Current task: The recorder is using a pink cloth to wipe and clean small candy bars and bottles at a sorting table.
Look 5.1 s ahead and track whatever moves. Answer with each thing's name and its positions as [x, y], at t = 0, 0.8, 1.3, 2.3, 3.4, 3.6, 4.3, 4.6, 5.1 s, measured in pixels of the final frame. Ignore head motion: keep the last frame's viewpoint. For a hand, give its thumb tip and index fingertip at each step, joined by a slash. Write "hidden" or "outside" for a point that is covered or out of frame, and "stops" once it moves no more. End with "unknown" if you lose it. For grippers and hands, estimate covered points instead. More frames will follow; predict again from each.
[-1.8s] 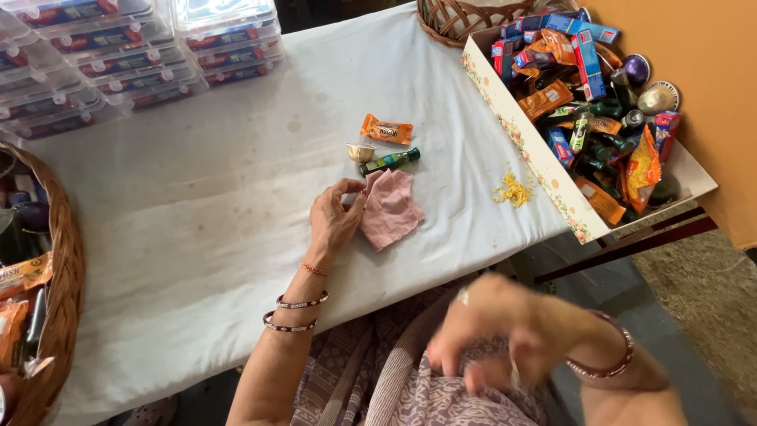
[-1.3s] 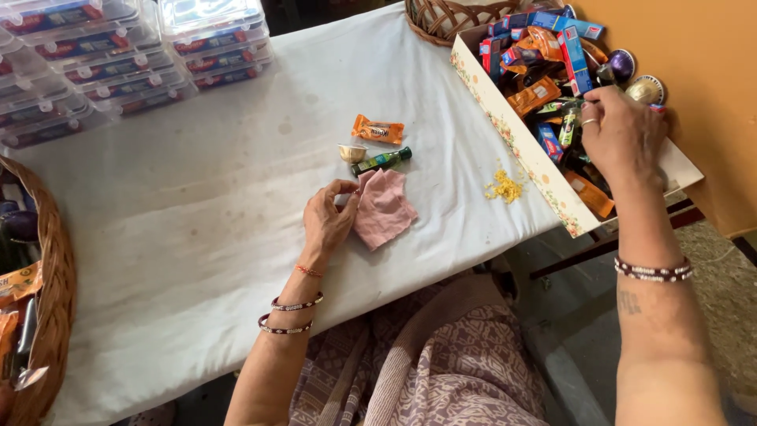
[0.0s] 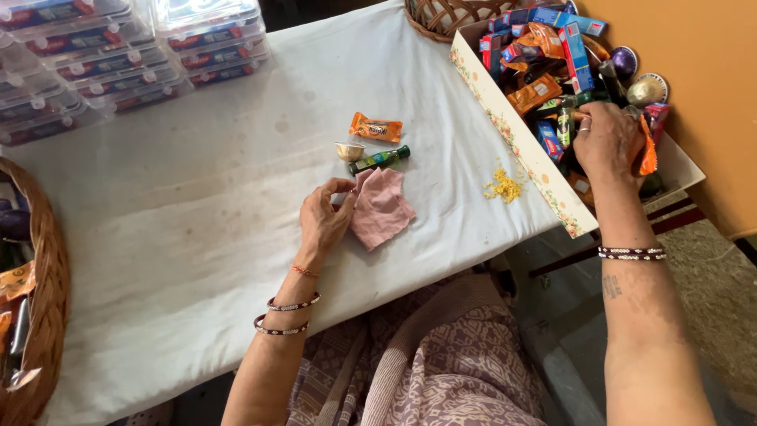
small green bottle: [380, 160] [380, 160] [380, 160] [380, 160] [380, 160] [380, 160] [380, 160] [380, 160] [319, 150]
gold capsule cup: [349, 151] [349, 151] [349, 151] [349, 151] [349, 151] [349, 151] [320, 148] [306, 146] [284, 144]
blue and red toothpaste box: [576, 57] [576, 57] [576, 57] [579, 54] [339, 182] [340, 181] [348, 190] [348, 166] [307, 161]
left hand: [352, 192]/[351, 186] [351, 192]/[350, 185] [352, 193]/[351, 186] [349, 194]/[349, 186] [328, 192]/[326, 174] [326, 191]/[326, 172] [388, 181]/[371, 154] [367, 177]/[344, 157] [320, 171]/[297, 155]
right hand: [585, 120]/[585, 114] [607, 108]/[606, 109] [614, 107]/[615, 106] [557, 88]/[570, 82] [370, 126]/[370, 124] [397, 112]/[391, 120] [404, 107]/[392, 122] [404, 108]/[391, 123] [384, 121]/[385, 121]

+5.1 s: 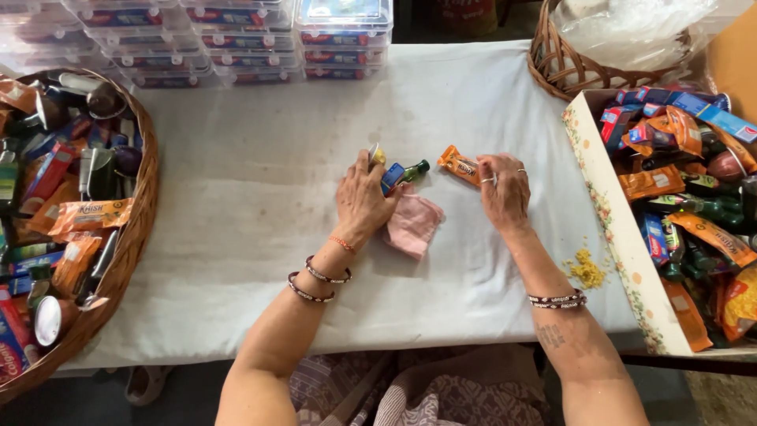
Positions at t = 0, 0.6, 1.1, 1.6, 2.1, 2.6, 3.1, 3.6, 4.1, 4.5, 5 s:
pink cloth: [413, 225] [405, 218] [473, 166] [472, 144] [420, 180] [488, 151] [411, 187] [415, 172] [433, 148] [463, 158] [432, 167]
small orange Khisk bar: [461, 167] [459, 165] [459, 165] [456, 164] [462, 168] [462, 168] [410, 204] [426, 209] stops
small green bottle: [409, 174] [403, 174] [404, 165] [400, 146] stops
blue and red toothpaste box: [392, 178] [384, 171] [394, 176] [390, 169] [416, 210] [436, 175] [413, 149] [414, 184] [425, 186] [439, 182] [428, 182]
left hand: [399, 189]/[383, 167] [394, 181]/[382, 160] [392, 192]/[389, 166] [390, 179]/[382, 160] [435, 222]/[422, 169] [419, 192]/[410, 179] [399, 170]/[388, 162] [414, 200]/[409, 179] [415, 191]/[407, 181] [415, 193]/[408, 177] [413, 194]/[406, 185]
right hand: [479, 162]/[478, 159] [396, 221]/[397, 206] [479, 157]/[475, 140] [470, 154]/[467, 141] [418, 189]/[418, 178] [493, 141]/[495, 138] [427, 198]/[418, 179] [432, 184]/[417, 170] [446, 163]/[442, 147] [469, 164]/[466, 160] [446, 180]/[434, 164]

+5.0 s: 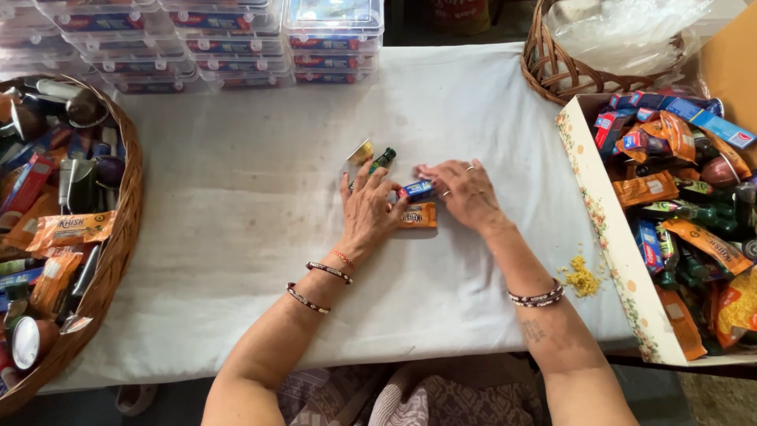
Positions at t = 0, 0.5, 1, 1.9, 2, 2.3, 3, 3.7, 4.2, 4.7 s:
pink cloth: [423, 173] [399, 179] [427, 154] [431, 163] [444, 158] [401, 173] [405, 182] [419, 174] [443, 162] [436, 165]
blue and red toothpaste box: [419, 189] [423, 182] [418, 188] [424, 188] [428, 185] [405, 198] [414, 197] [419, 192] [333, 136] [336, 148]
left hand: [404, 201]/[397, 192] [401, 196]/[398, 190] [408, 203]/[398, 188] [402, 195]/[398, 194] [402, 195]/[399, 188] [408, 206]/[397, 191] [404, 198]/[401, 192] [409, 204]/[403, 192] [332, 157]/[319, 148] [365, 167]/[359, 149]
right hand: [438, 186]/[425, 171] [422, 193]/[404, 168] [444, 168]/[438, 150] [445, 178]/[442, 162] [455, 169]/[453, 158] [426, 186]/[420, 167] [430, 193]/[417, 175] [440, 187]/[430, 171] [458, 162]/[458, 160] [451, 180]/[438, 163]

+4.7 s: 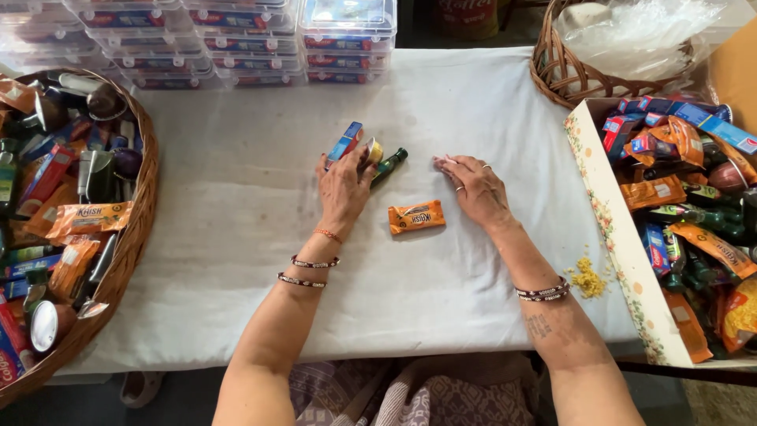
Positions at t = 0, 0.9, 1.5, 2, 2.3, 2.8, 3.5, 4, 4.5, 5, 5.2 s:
pink cloth: [442, 163] [432, 166] [428, 185] [416, 178] [431, 189] [415, 175] [425, 171] [423, 188] [399, 181] [417, 187] [429, 182]
gold capsule cup: [373, 151] [425, 190] [442, 203] [417, 201] [445, 206] [434, 199] [421, 191] [434, 203] [437, 205] stops
left hand: [372, 164]/[367, 146] [413, 189]/[417, 186] [437, 216]/[440, 195] [429, 202]/[434, 186] [439, 220]/[443, 201] [420, 199]/[432, 202] [422, 197]/[433, 190] [434, 214]/[438, 203] [411, 196]/[420, 191] [431, 215]/[440, 207] [435, 218]/[445, 198]
right hand: [457, 178]/[444, 162] [451, 176]/[446, 166] [447, 171]/[428, 184] [423, 193]/[418, 178] [451, 168]/[427, 186] [408, 209]/[404, 186] [445, 179]/[436, 171] [435, 178]/[426, 186] [406, 207]/[402, 182] [424, 185]/[419, 181] [441, 172]/[427, 186]

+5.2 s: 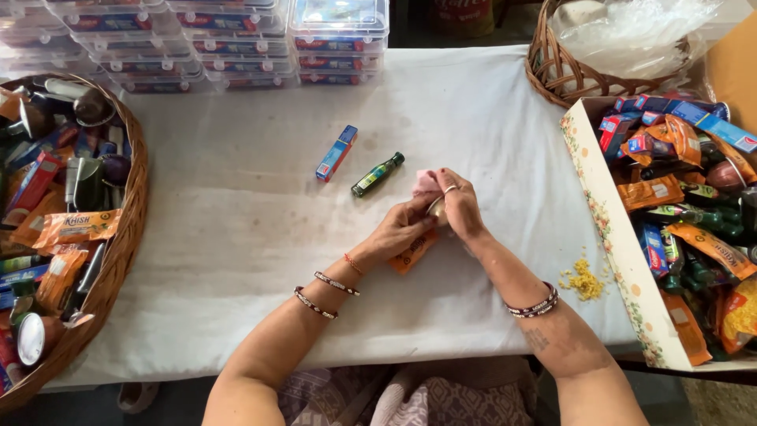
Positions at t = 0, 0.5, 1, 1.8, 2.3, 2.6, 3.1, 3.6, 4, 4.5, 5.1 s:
pink cloth: [426, 182] [403, 185] [433, 187] [427, 191] [437, 194] [434, 194] [452, 174] [414, 175] [417, 169] [445, 173] [422, 167]
small green bottle: [377, 175] [377, 175] [377, 175] [377, 175] [377, 175] [377, 175] [402, 181] [408, 188] [437, 169] [420, 178] [419, 196]
gold capsule cup: [438, 209] [437, 209] [437, 209] [434, 208] [372, 157] [359, 156] stops
left hand: [433, 219]/[443, 198] [408, 196]/[417, 197] [434, 220]/[444, 203] [433, 214]/[443, 204] [376, 166]/[364, 140] [355, 161]/[351, 143] [391, 195]/[388, 179] [405, 198]/[404, 179] [421, 206]/[408, 179] [411, 203]/[410, 173] [411, 208]/[409, 193]
right hand: [438, 172]/[424, 186] [402, 205]/[398, 187] [447, 173]/[432, 189] [435, 180]/[422, 190] [449, 166]/[435, 192] [445, 168]/[430, 192] [465, 160]/[448, 176] [429, 200]/[415, 168] [432, 177]/[431, 175] [444, 176]/[444, 179] [435, 183]/[442, 159]

